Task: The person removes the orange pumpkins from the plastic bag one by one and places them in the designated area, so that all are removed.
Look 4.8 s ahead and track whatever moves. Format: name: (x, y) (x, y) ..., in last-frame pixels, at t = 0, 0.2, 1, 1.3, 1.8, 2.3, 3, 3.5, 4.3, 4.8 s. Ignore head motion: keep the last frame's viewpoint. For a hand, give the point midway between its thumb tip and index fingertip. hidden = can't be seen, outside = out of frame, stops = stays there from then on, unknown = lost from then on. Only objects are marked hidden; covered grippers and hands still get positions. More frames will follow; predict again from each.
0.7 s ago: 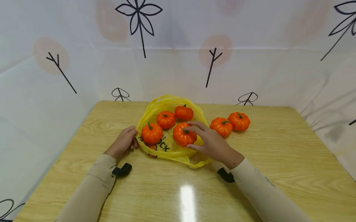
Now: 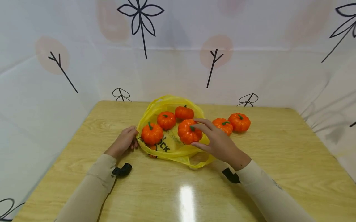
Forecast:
small orange pumpkin: (190, 131) (192, 130) (207, 122) (213, 118) (227, 110) (241, 107) (257, 108) (261, 112) (259, 119) (259, 120)
right hand: (197, 136) (200, 135) (215, 127) (221, 122) (235, 114) (248, 108) (265, 107) (269, 111) (266, 119) (265, 120)

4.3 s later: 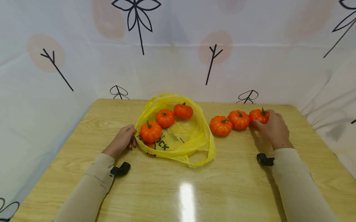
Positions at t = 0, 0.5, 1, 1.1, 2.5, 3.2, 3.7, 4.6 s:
right hand: (266, 117) (265, 117) (265, 117) (265, 117) (256, 105) (235, 104) (224, 104) (191, 108)

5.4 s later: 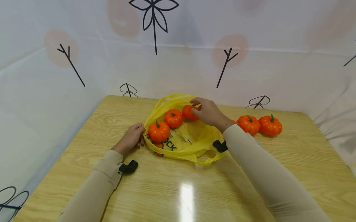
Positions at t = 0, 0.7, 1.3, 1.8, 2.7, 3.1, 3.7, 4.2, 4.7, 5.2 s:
small orange pumpkin: (191, 113) (192, 113) (192, 115) (192, 118) (191, 123) (191, 125) (191, 128) (197, 130) (206, 133) (217, 135)
right hand: (196, 107) (196, 111) (197, 113) (196, 120) (194, 124) (194, 124) (194, 128) (200, 132) (209, 134) (221, 136)

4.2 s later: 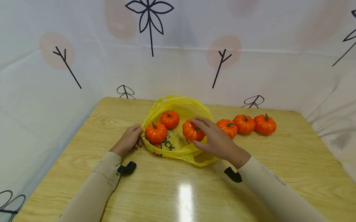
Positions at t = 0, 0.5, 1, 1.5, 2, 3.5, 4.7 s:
small orange pumpkin: (194, 130) (203, 133) (212, 134) (220, 134) (227, 136) (231, 139) (233, 137)
small orange pumpkin: (227, 128) (227, 128) (227, 128) (227, 128) (227, 128) (225, 125) (224, 122)
right hand: (196, 132) (206, 134) (217, 135) (224, 135) (230, 137) (234, 138) (237, 137)

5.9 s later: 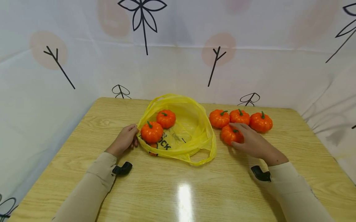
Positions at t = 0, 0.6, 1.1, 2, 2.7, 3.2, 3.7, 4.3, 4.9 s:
right hand: (236, 134) (236, 134) (236, 133) (222, 130) (204, 130) (193, 130) (180, 131) (165, 130) (158, 131)

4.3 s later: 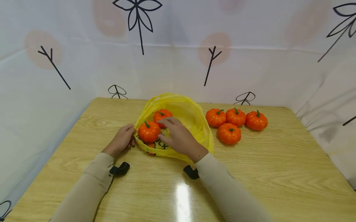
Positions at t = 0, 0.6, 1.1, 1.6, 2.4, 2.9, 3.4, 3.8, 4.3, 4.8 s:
small orange pumpkin: (149, 132) (149, 132) (149, 132) (149, 133) (148, 134) (148, 136) (152, 138) (156, 139) (158, 139) (162, 137)
right hand: (162, 130) (155, 130) unknown

